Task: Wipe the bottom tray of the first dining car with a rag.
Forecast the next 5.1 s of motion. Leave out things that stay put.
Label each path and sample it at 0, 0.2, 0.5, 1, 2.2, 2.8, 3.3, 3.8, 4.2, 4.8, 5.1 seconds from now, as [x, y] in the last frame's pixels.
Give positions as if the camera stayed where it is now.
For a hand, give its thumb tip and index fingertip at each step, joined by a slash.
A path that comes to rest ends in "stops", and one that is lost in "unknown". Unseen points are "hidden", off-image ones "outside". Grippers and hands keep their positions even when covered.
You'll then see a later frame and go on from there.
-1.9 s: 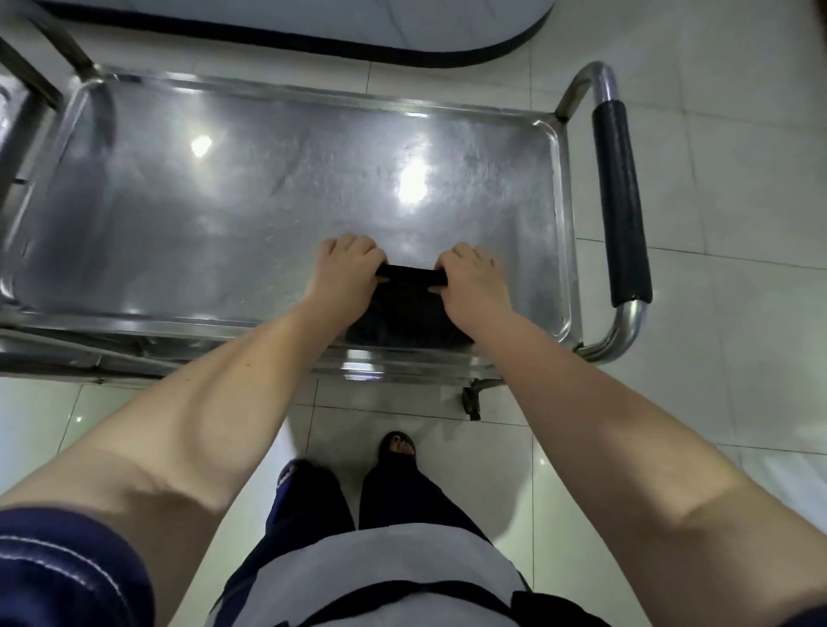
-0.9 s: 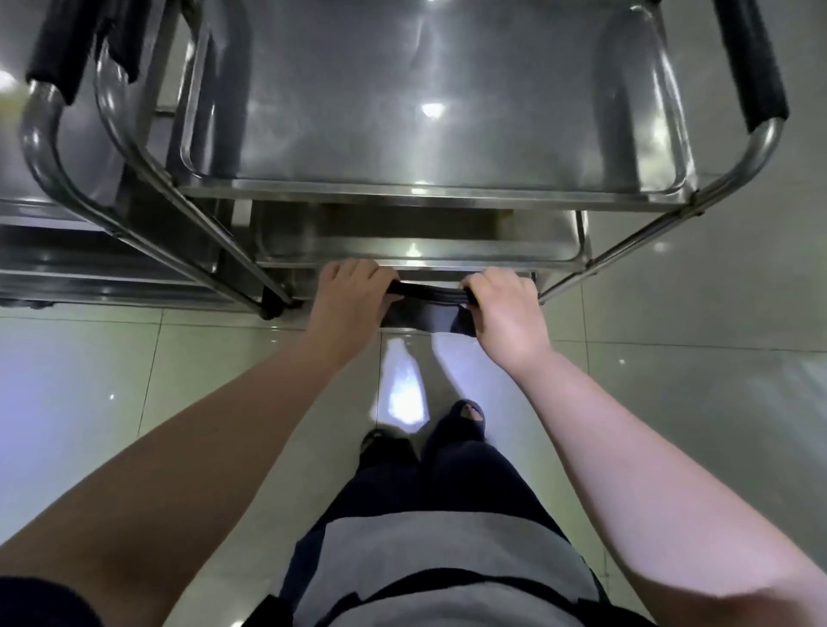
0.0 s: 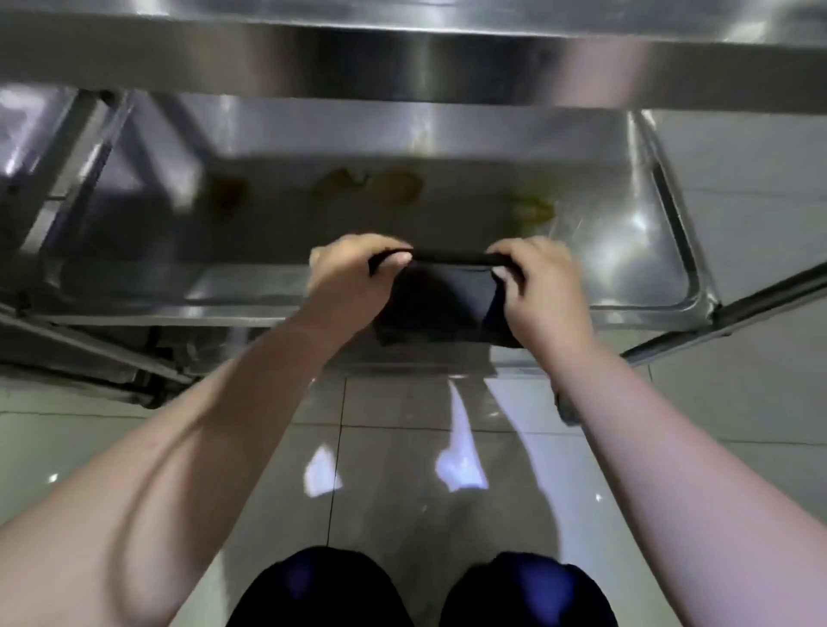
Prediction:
dark folded rag: [446, 297] [441, 263] [442, 265] [444, 178] [490, 249] [542, 254] [529, 257] [581, 251] [542, 229] [535, 214] [526, 233]
left hand: [404, 249]/[406, 244] [409, 213]/[408, 207] [359, 198]/[360, 170] [357, 198]/[351, 163] [378, 203]/[370, 172] [387, 199]/[382, 167] [436, 204]/[433, 173] stops
right hand: [507, 270]/[496, 261] [482, 221]/[476, 204] [402, 264]/[410, 212] [393, 184]/[414, 144] [427, 255]/[449, 210] [484, 257]/[507, 215] [464, 271]/[476, 224] [521, 260]/[534, 214] [487, 240]/[502, 192] [487, 224]/[495, 182] [476, 243]/[486, 197]

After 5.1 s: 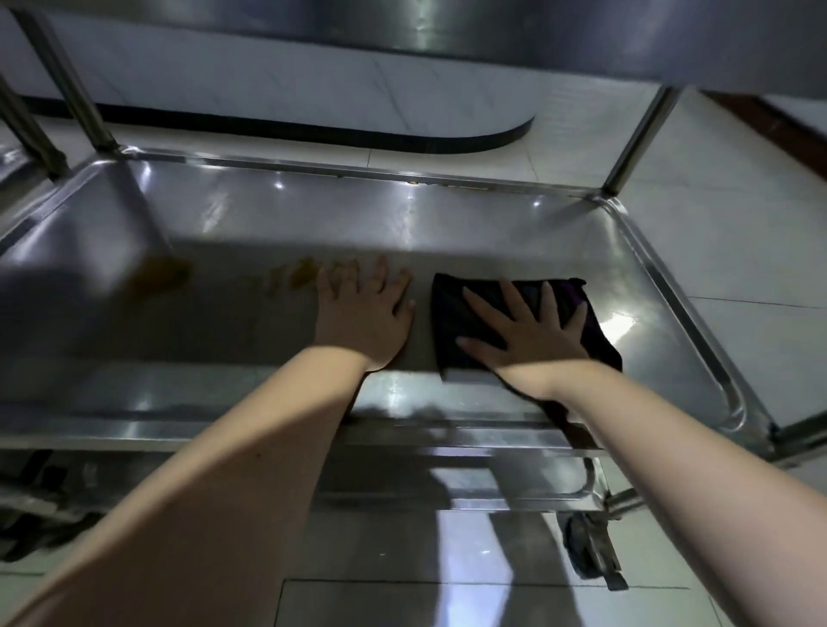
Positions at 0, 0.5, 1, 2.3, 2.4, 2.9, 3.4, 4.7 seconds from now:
dark folded rag: [519, 328] [479, 243] [466, 243] [561, 313] [559, 313] [593, 307] [527, 350] [497, 384]
left hand: [410, 298]/[405, 262] [408, 296]/[393, 254] [409, 299]/[392, 257] [400, 299]/[391, 263] [401, 298]/[392, 262] [407, 298]/[399, 261] [400, 295]/[393, 260] [365, 267]/[370, 236]
right hand: [460, 339]/[469, 288] [429, 246]/[446, 217] [414, 254]/[426, 222] [519, 302]/[524, 271] [531, 283]/[527, 262] [543, 287]/[567, 259] [472, 349]/[488, 296] [420, 380]/[433, 326]

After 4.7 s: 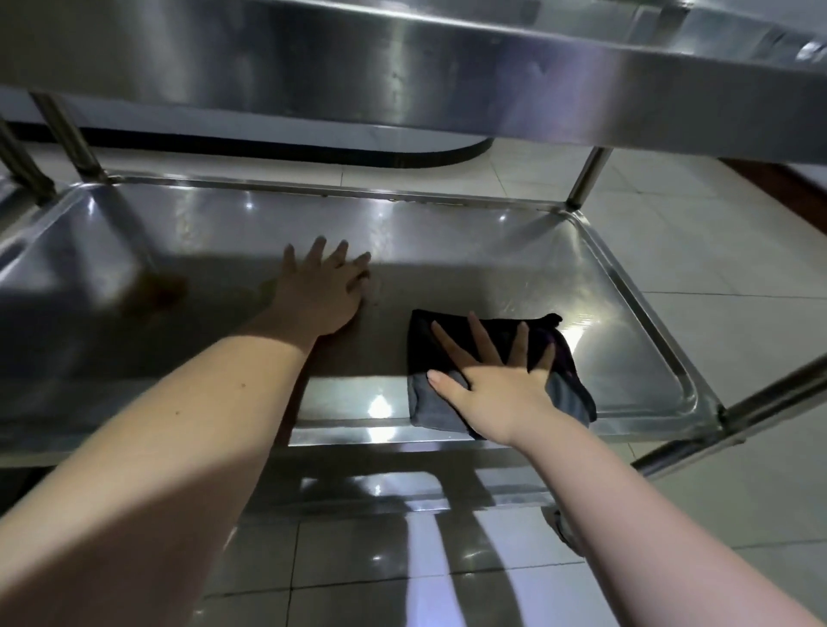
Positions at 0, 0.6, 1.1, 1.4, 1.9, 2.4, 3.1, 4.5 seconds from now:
dark folded rag: [494, 371] [433, 239] [441, 350] [422, 256] [439, 363] [405, 361] [325, 366] [308, 283]
left hand: [364, 275]/[366, 247] [354, 275]/[351, 244] [353, 274]/[349, 245] [352, 276]/[347, 244] [349, 276]/[350, 245] [321, 300]/[325, 260] [384, 357]/[357, 307] [361, 281]/[335, 237]
right hand: [426, 373]/[432, 324] [378, 231]/[391, 208] [382, 364]/[385, 314] [363, 251]/[378, 223] [367, 375]/[374, 321] [344, 353]/[359, 309] [424, 303]/[430, 273] [389, 287]/[389, 256]

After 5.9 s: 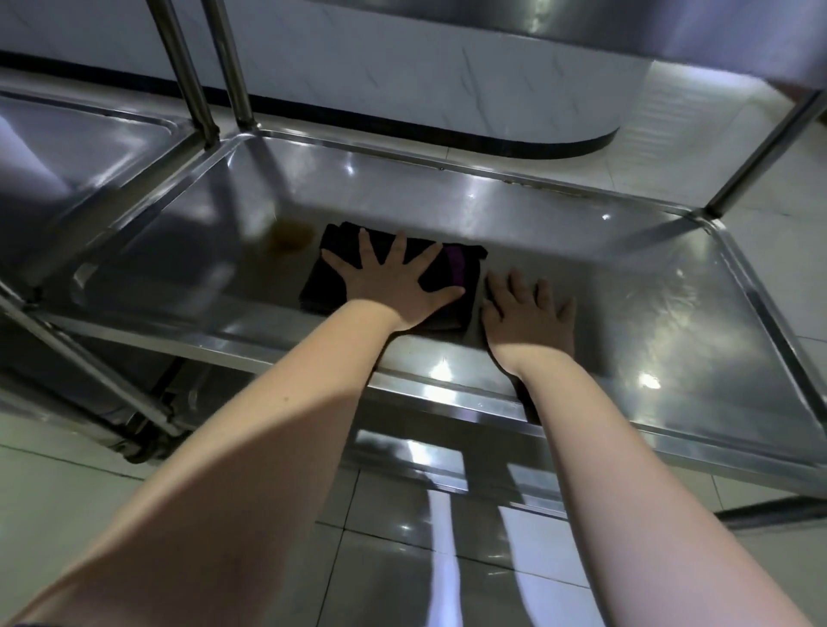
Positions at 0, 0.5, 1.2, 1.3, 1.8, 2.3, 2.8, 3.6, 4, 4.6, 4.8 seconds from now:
dark folded rag: [394, 278] [412, 261] [314, 264] [368, 268] [316, 273] [360, 308] [387, 319] [319, 309] [293, 306] [251, 293] [182, 285]
left hand: [461, 286]/[436, 237] [478, 267]/[451, 224] [391, 270]/[363, 226] [439, 277]/[415, 232] [380, 283]/[356, 236] [425, 337]/[410, 280] [465, 356]/[444, 293] [390, 343]/[368, 278] [362, 341]/[344, 275] [314, 324]/[299, 264] [241, 313]/[227, 253]
right hand: [488, 301]/[493, 269] [493, 272]/[497, 242] [467, 280]/[483, 251] [472, 279]/[486, 250] [447, 304]/[458, 270] [449, 326]/[459, 288] [472, 347]/[475, 303] [474, 348]/[479, 306] [391, 293]/[403, 259] [354, 279]/[363, 248] [348, 284]/[358, 251]

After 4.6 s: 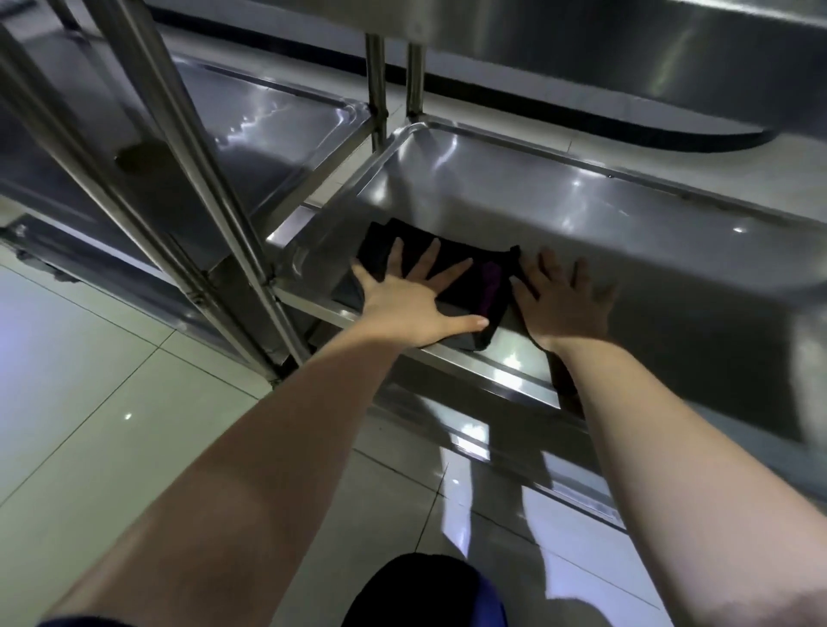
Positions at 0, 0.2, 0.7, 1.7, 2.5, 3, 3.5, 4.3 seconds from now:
dark folded rag: [429, 282] [373, 266] [442, 208] [425, 194] [377, 253] [377, 265] [460, 288] [633, 353]
left hand: [485, 321]/[469, 260] [422, 300]/[406, 241] [500, 230]/[484, 185] [476, 218]/[464, 174] [421, 291]/[412, 233] [432, 299]/[417, 242] [510, 329]/[483, 265] [653, 338]/[655, 309]
right hand: [514, 280]/[522, 250] [507, 284]/[517, 252] [507, 288]/[515, 252] [507, 281]/[517, 244] [504, 279]/[516, 247] [606, 307]/[616, 277] [638, 323]/[643, 288] [743, 322]/[730, 299]

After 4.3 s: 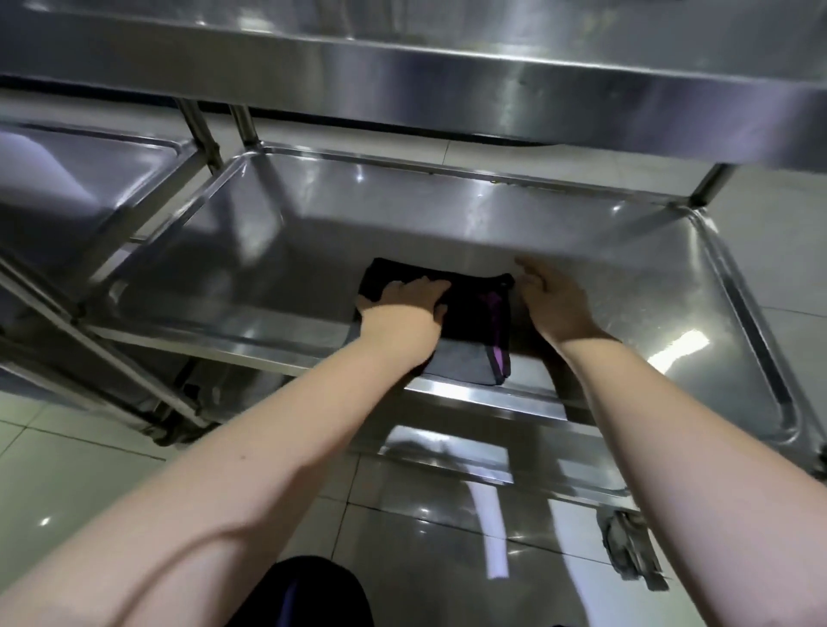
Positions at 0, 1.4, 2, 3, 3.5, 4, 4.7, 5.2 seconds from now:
dark folded rag: [435, 319] [434, 290] [476, 483] [516, 463] [533, 439] [535, 440] [516, 355] [511, 431]
left hand: [443, 302]/[448, 278] [389, 306]/[400, 298] [434, 437]/[440, 445] [492, 423]/[501, 414] [501, 464]/[510, 452] [457, 395]/[453, 367] [454, 394]/[451, 367] [450, 393]/[450, 367]
right hand: [519, 275]/[512, 258] [481, 335]/[473, 311] [508, 477]/[519, 467] [547, 442]/[549, 436] [553, 487]/[551, 473] [497, 430]/[512, 397] [476, 352]/[491, 329] [474, 429]/[480, 397]

